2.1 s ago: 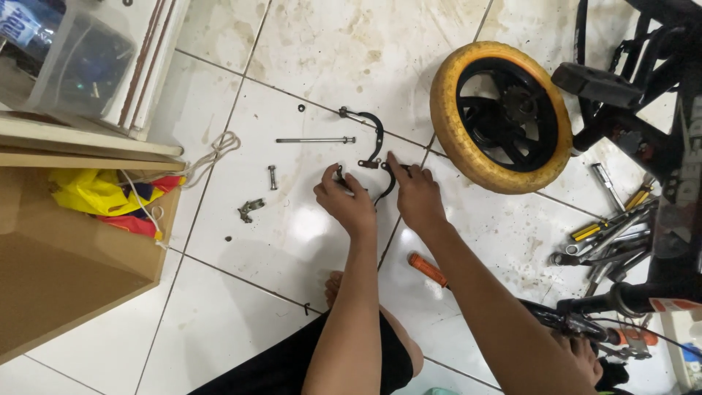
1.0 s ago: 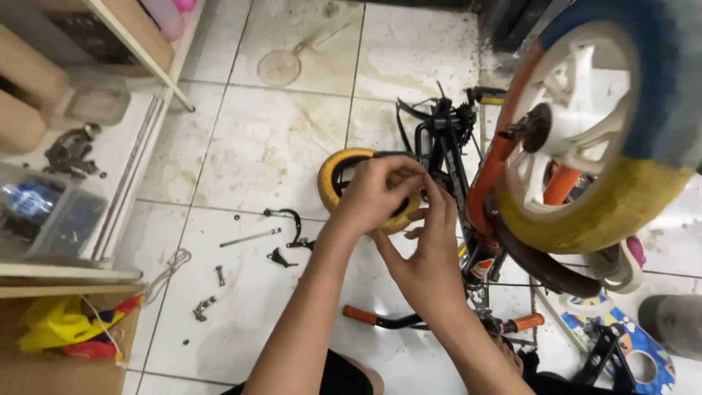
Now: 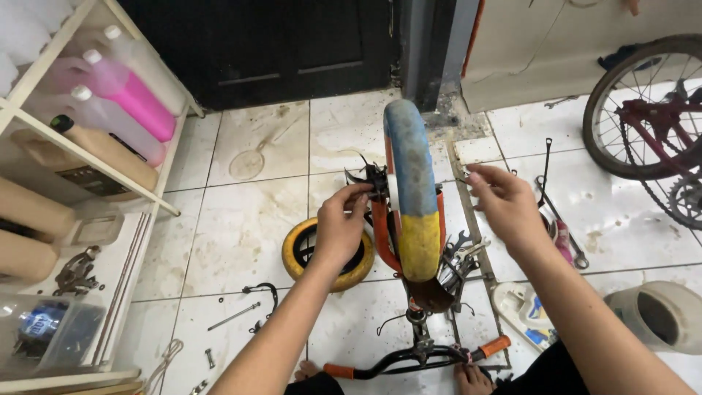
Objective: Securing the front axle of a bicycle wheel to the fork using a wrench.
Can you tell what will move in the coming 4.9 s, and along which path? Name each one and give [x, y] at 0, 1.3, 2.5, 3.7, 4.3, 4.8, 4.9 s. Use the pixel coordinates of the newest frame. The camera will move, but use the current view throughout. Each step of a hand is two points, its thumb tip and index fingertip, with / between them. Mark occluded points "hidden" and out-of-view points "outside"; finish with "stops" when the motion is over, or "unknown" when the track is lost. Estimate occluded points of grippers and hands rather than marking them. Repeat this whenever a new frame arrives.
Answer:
blue and yellow bicycle wheel: [412, 189] [412, 189] [533, 150] [550, 156] [555, 161] stops
small metal axle nut: [466, 176] hidden [606, 165] hidden hidden hidden hidden
left hand: [364, 198]/[370, 188] [443, 166]/[443, 156] [486, 151]/[484, 138] [488, 151]/[489, 138] [483, 153]/[492, 140] stops
right hand: [470, 177]/[470, 169] [530, 176]/[527, 151] [610, 172]/[608, 141] [593, 184]/[586, 156] [586, 185]/[578, 161] [582, 183]/[577, 161] [584, 181]/[579, 156]

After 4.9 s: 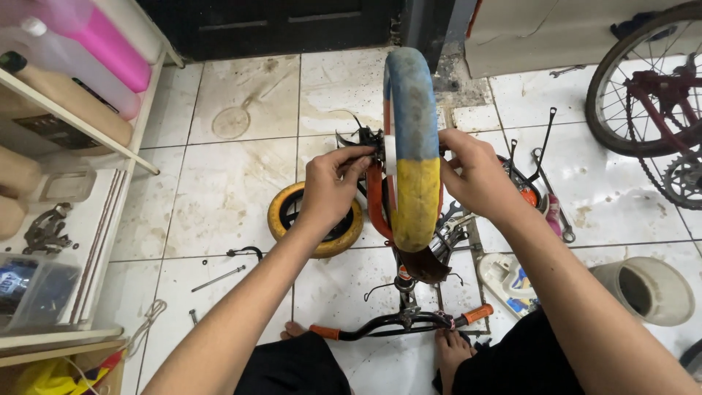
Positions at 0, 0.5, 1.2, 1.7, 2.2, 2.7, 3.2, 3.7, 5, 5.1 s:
left hand: [364, 160]/[372, 149] [364, 166]/[369, 153] [364, 161]/[368, 150] [365, 162]/[371, 151] [364, 162]/[370, 148] [365, 163]/[369, 152] [363, 162]/[369, 152] [364, 164]/[368, 151] [353, 164]/[353, 134] [356, 164]/[354, 135]
right hand: [435, 157]/[423, 143] [443, 170]/[437, 133] [441, 164]/[442, 138] [434, 162]/[442, 139] [455, 161]/[459, 134] [437, 157]/[445, 135] [437, 159]/[439, 142] [443, 158]/[437, 140] [441, 165]/[440, 145] [440, 165]/[441, 145]

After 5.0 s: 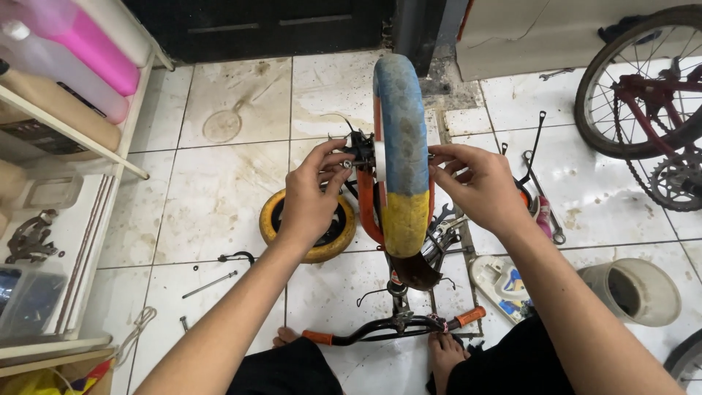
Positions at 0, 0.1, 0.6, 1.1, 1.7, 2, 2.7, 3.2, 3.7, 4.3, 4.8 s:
small metal axle nut: [432, 158] [432, 158] [426, 173] [416, 196] hidden hidden hidden [498, 182] [493, 168] [488, 169] [480, 171]
thin black wire fender stay: [372, 291] [372, 291] [372, 291] [372, 291] [372, 291] [372, 291] [385, 278] [378, 243] [371, 235] [363, 239] [362, 241]
left hand: [344, 171]/[344, 142] [347, 172]/[345, 143] [368, 172]/[350, 151] [430, 204]/[415, 176] [373, 166]/[363, 156] [354, 220]/[340, 219] [385, 258]/[365, 264] [375, 221]/[339, 187] [343, 167]/[353, 151] [359, 165]/[358, 159] [366, 161]/[362, 155]
right hand: [432, 172]/[430, 152] [431, 172]/[431, 152] [444, 153]/[445, 135] [414, 199]/[408, 169] [485, 168]/[477, 179] [456, 228]/[470, 248] [434, 245]/[451, 237] [459, 177]/[485, 181] [448, 171]/[480, 174] [443, 174]/[476, 177] [435, 177]/[467, 180]

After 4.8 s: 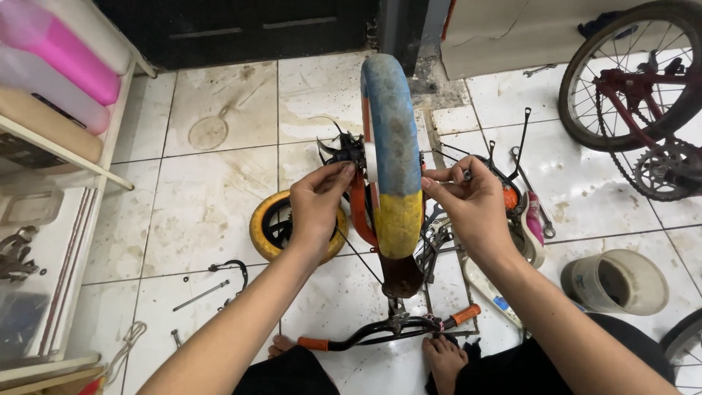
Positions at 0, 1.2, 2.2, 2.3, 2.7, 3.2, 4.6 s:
small metal axle nut: [467, 174] [464, 173] [465, 176] [465, 173] [463, 165] [466, 162] [454, 166]
left hand: [354, 167]/[351, 161] [350, 170]/[348, 164] [354, 170]/[351, 165] [354, 169]/[351, 164] [356, 169]/[351, 164] [350, 174]/[346, 160] [352, 196]/[348, 166]

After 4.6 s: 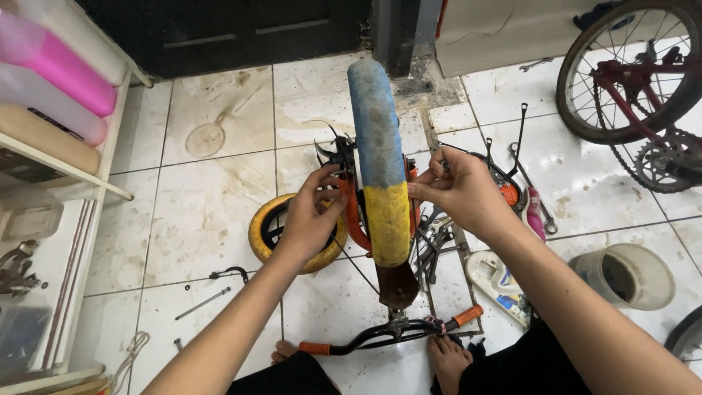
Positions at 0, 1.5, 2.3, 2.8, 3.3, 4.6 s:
thin black wire fender stay: [349, 258] [367, 280] stops
left hand: [344, 198]/[339, 169] [424, 151]/[424, 143] [410, 145]/[420, 148] stops
right hand: [411, 190]/[437, 180] [406, 187]/[413, 171] [411, 185]/[415, 171] [429, 176]/[419, 187] [417, 170]/[421, 153] [430, 167]/[421, 167]

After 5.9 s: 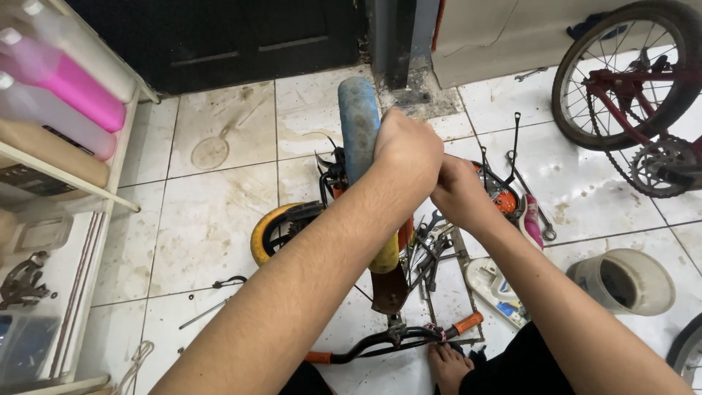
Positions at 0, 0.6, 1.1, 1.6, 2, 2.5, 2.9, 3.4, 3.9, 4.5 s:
blue and yellow bicycle wheel: [364, 165] [365, 165] [363, 165] [361, 166] [364, 165] [365, 164] [374, 216] [370, 175] stops
thin black wire fender stay: [363, 292] [364, 293] [362, 294] [360, 293] [362, 292] [361, 290] [344, 275] stops
left hand: [402, 163]/[412, 156] [401, 165]/[412, 155] [400, 164]/[409, 154] [398, 166]/[409, 157] [399, 166]/[412, 155] [418, 144]/[428, 154] [440, 84]/[445, 76] [319, 175]/[327, 168] [334, 183]/[335, 178] [332, 182]/[335, 180]
right hand: [423, 178]/[412, 172] [418, 181]/[411, 176] [418, 186]/[412, 174] [413, 187]/[411, 173] [415, 190]/[413, 187] [423, 179]/[414, 172] [410, 177]/[401, 171] [406, 164]/[401, 170] [412, 160]/[407, 153] [406, 176]/[401, 168]

